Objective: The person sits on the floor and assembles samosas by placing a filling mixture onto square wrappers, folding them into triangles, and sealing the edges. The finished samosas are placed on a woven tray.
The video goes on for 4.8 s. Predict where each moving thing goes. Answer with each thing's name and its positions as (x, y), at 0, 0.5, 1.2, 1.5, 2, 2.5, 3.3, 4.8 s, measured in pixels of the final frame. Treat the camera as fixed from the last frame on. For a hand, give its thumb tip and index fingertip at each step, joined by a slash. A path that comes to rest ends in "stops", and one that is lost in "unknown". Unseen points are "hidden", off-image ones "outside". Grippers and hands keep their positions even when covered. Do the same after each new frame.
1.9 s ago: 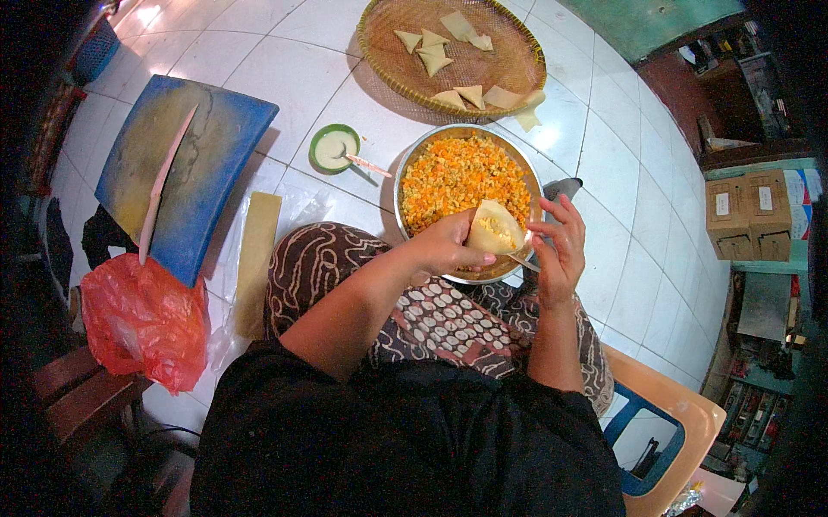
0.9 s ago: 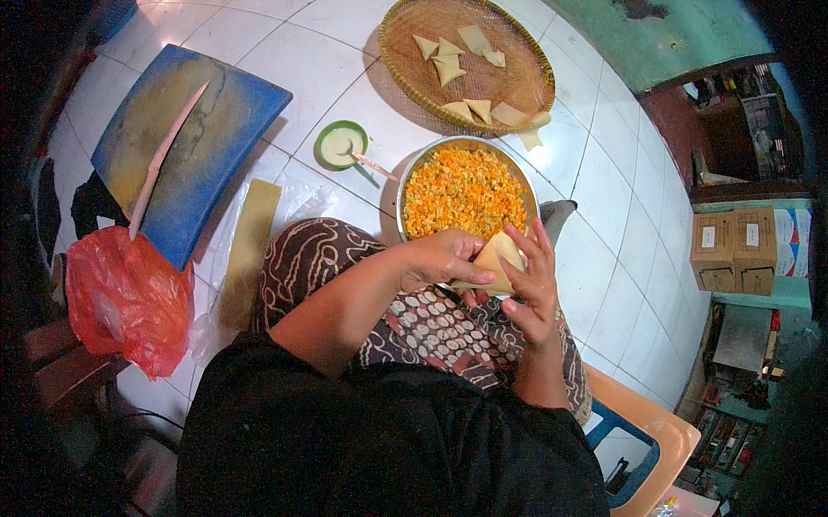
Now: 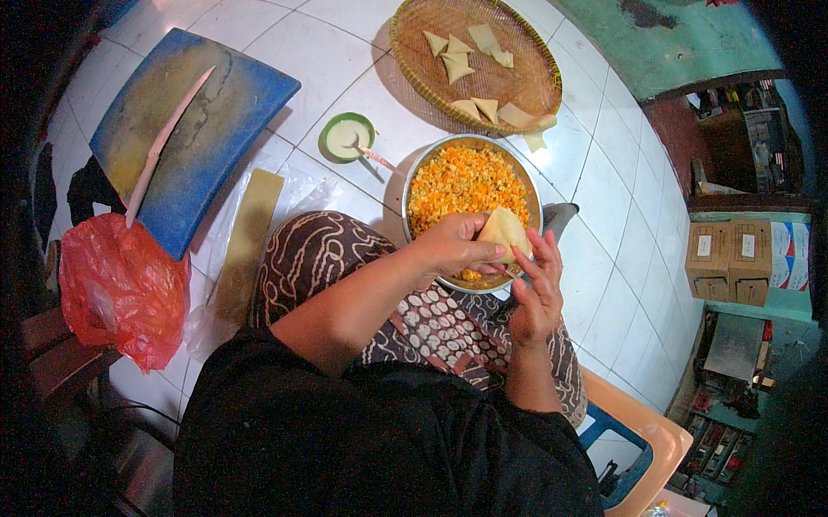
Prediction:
folded samosa: (505, 235) (498, 236) (521, 261) (519, 260) (512, 277) (511, 275) (503, 267) (496, 241)
left hand: (507, 250)/(512, 238) (501, 246)/(502, 236) (514, 268)/(518, 256) (507, 258)/(510, 256) (484, 240)/(501, 253) (484, 226)/(510, 245) (504, 276)/(502, 275) (479, 221)/(490, 223)
right hand: (516, 285)/(515, 251) (527, 286)/(520, 268) (517, 274)/(516, 243) (511, 268)/(517, 237) (499, 276)/(499, 250) (483, 294)/(488, 252) (496, 281)/(492, 254) (505, 263)/(508, 246)

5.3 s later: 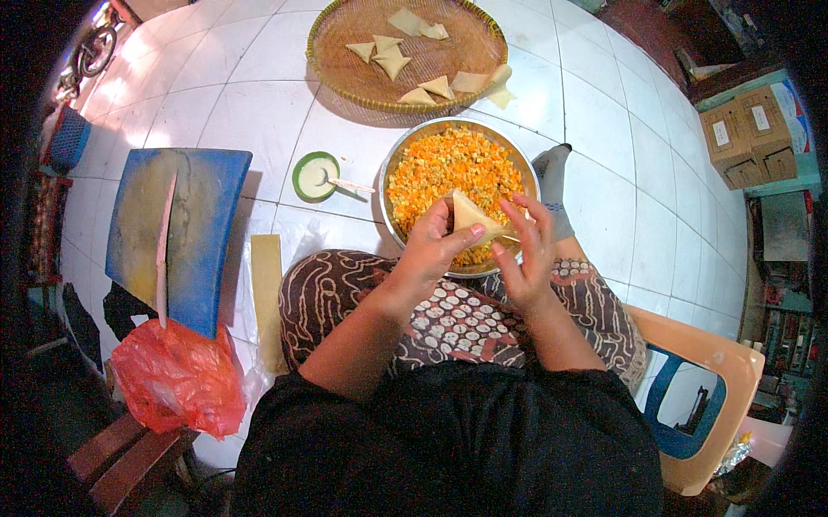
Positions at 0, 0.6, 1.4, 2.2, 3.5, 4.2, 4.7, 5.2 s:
folded samosa: (474, 221) (463, 215) (484, 215) (315, 210) (296, 193) (297, 195) (293, 194) (289, 193)
metal paste spoon: (344, 184) (344, 184) (344, 184) (344, 184) (339, 176) (336, 166) (320, 176) (323, 179)
left hand: (481, 224)/(480, 203) (476, 231)/(480, 212) (479, 230)/(482, 210) (293, 222)/(348, 168) (295, 200)/(292, 173) (293, 201)/(295, 176) (289, 198)/(289, 176) (288, 197)/(285, 176)
right hand: (493, 248)/(499, 207) (466, 252)/(493, 193) (516, 216)/(501, 199) (339, 274)/(317, 184) (364, 187)/(352, 173) (367, 185)/(357, 172) (358, 191)/(345, 176) (362, 196)/(352, 181)

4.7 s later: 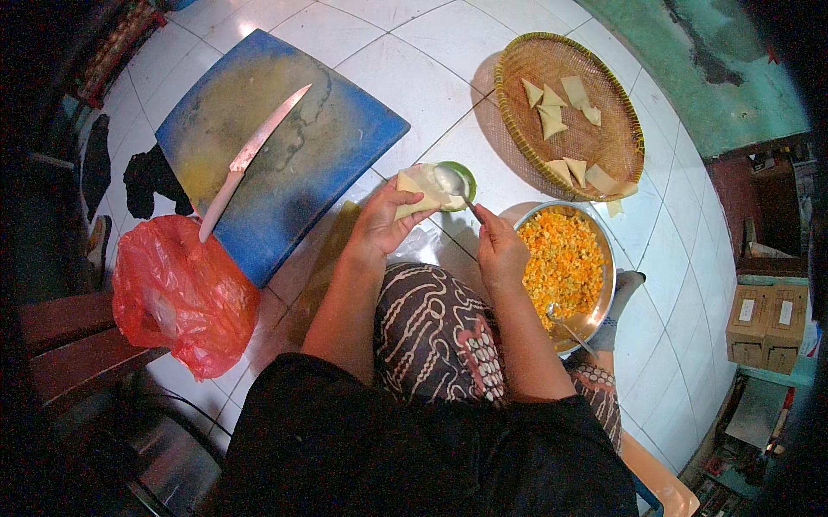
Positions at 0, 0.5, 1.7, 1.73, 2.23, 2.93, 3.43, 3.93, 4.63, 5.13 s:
folded samosa: (422, 191) (418, 187) (430, 198) (431, 198) (494, 218) (580, 384) (558, 423) (551, 402) (590, 406) (591, 389)
metal paste spoon: (461, 193) (459, 197) (459, 197) (460, 197) (470, 202) (484, 210) stops
left hand: (420, 195)/(424, 170) (419, 192)/(421, 167) (430, 206)/(434, 180) (431, 207)/(434, 181) (499, 243)/(507, 194) (607, 399)/(641, 390) (612, 415)/(627, 422) (600, 391)/(609, 403) (605, 441)/(612, 416) (605, 437)/(620, 409)
right hand: (484, 228)/(479, 207) (484, 233)/(481, 213) (482, 231)/(481, 211) (482, 230)/(481, 211) (537, 216)/(525, 211) (580, 451)/(603, 450) (567, 481)/(609, 457) (565, 452)/(597, 428) (620, 453)/(631, 415) (596, 439)/(602, 404)

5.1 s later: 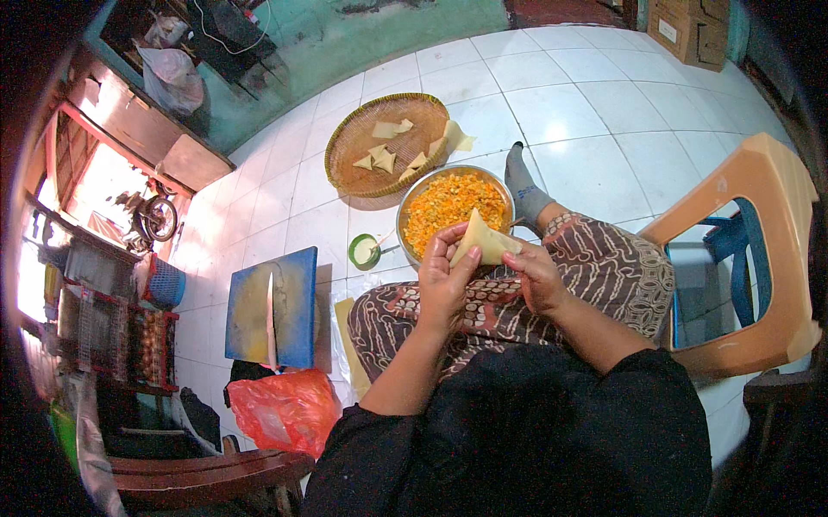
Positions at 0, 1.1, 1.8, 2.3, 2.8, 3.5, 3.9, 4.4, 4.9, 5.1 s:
folded samosa: (484, 242) (476, 245) (502, 235) (487, 228) (482, 248) (389, 176) stops
foil-wrapped snack: hidden hidden hidden hidden hidden hidden hidden (660, 321) (485, 456) (463, 440)
left hand: (478, 249)/(466, 226) (468, 251)/(462, 232) (476, 247)/(481, 232) (455, 240)/(463, 227) (464, 245)/(464, 236) (373, 214)/(379, 210) (380, 218)/(386, 216) (382, 219)/(388, 216) (375, 223)/(381, 220) (372, 225)/(378, 222)
right hand: (503, 257)/(484, 239) (507, 259)/(512, 232) (500, 264)/(493, 225) (493, 269)/(483, 234) (513, 298)/(501, 273) unknown

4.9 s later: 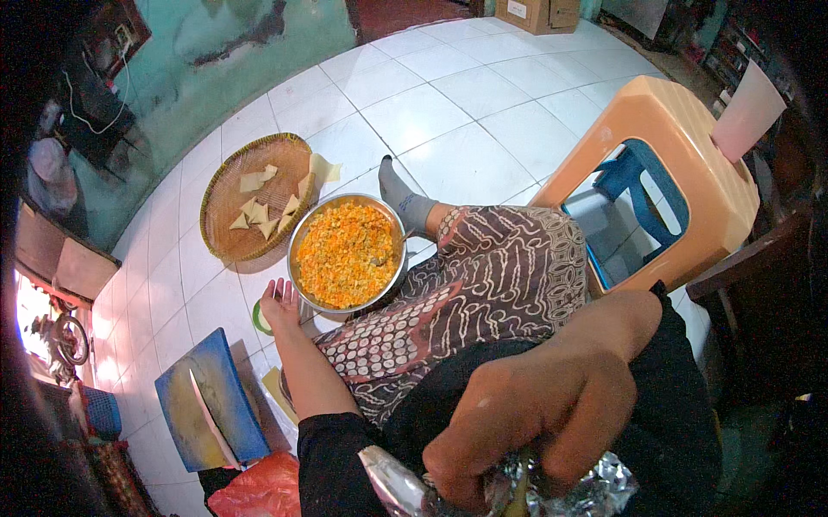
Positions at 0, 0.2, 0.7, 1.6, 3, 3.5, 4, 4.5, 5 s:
pastry wrapper strip: (316, 174) (316, 174) (316, 174) (316, 174) (316, 174) (316, 174) (316, 179) (305, 231) (353, 272)
foil-wrapped snack: (517, 486) (492, 487) (490, 486) (607, 476) (733, 168) stops
left hand: (267, 286)/(271, 280) (265, 289)/(269, 284) (263, 289)/(268, 283) (265, 283)/(270, 278) (236, 326)/(237, 319) (244, 271)/(249, 264) (250, 266)/(257, 257) (307, 254)/(275, 222) (341, 279)/(324, 236)
right hand: (567, 486)/(428, 507) (570, 473)/outside (551, 490)/outside (644, 470)/(559, 503) (614, 127)/(612, 74) (355, 158)/(351, 154) (339, 166)/(338, 164) (327, 216)/(312, 212) (389, 250)/(358, 245)

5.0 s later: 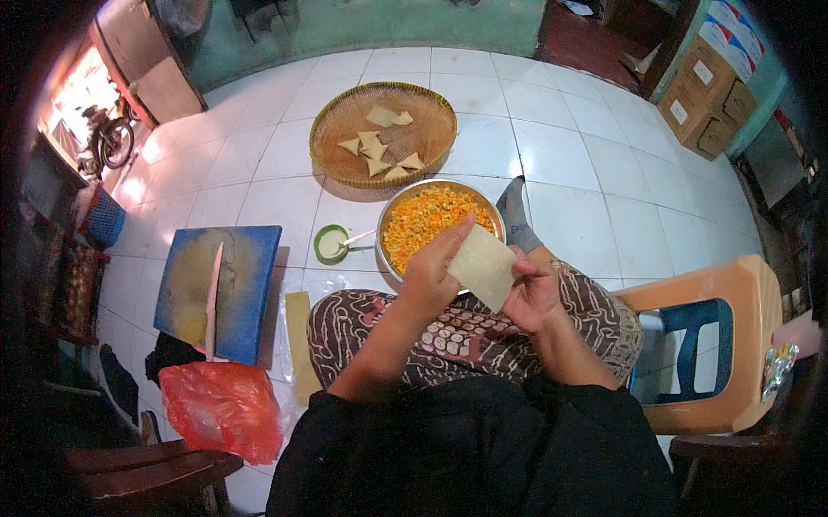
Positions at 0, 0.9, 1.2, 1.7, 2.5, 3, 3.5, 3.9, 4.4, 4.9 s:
pastry wrapper strip: (484, 266) (511, 288) (493, 300) (474, 294) (478, 279) (414, 208) (417, 216) (422, 216) (433, 227) (449, 232)
metal serving spoon: (485, 262) (485, 262) (485, 262) (485, 262) (485, 262) (487, 253) (476, 259) (468, 264) (494, 232) (466, 220)
left hand: (457, 262)/(472, 217) (477, 265)/(506, 257) (458, 253)/(507, 256) (445, 250)/(476, 240) (480, 299)/(488, 279) (427, 217)/(421, 199) (428, 231)/(421, 208) (432, 236)/(424, 210) (446, 248)/(434, 221) (458, 250)/(457, 225)
right hand: (518, 266)/(488, 242) (532, 275)/(530, 252) (513, 312)/(512, 301) (497, 328)/(502, 302) (493, 254)/(483, 230) (498, 248)/(495, 243) (494, 255)/(491, 257) (493, 253)/(487, 256) (535, 220)/(527, 219) (519, 234)/(508, 227)

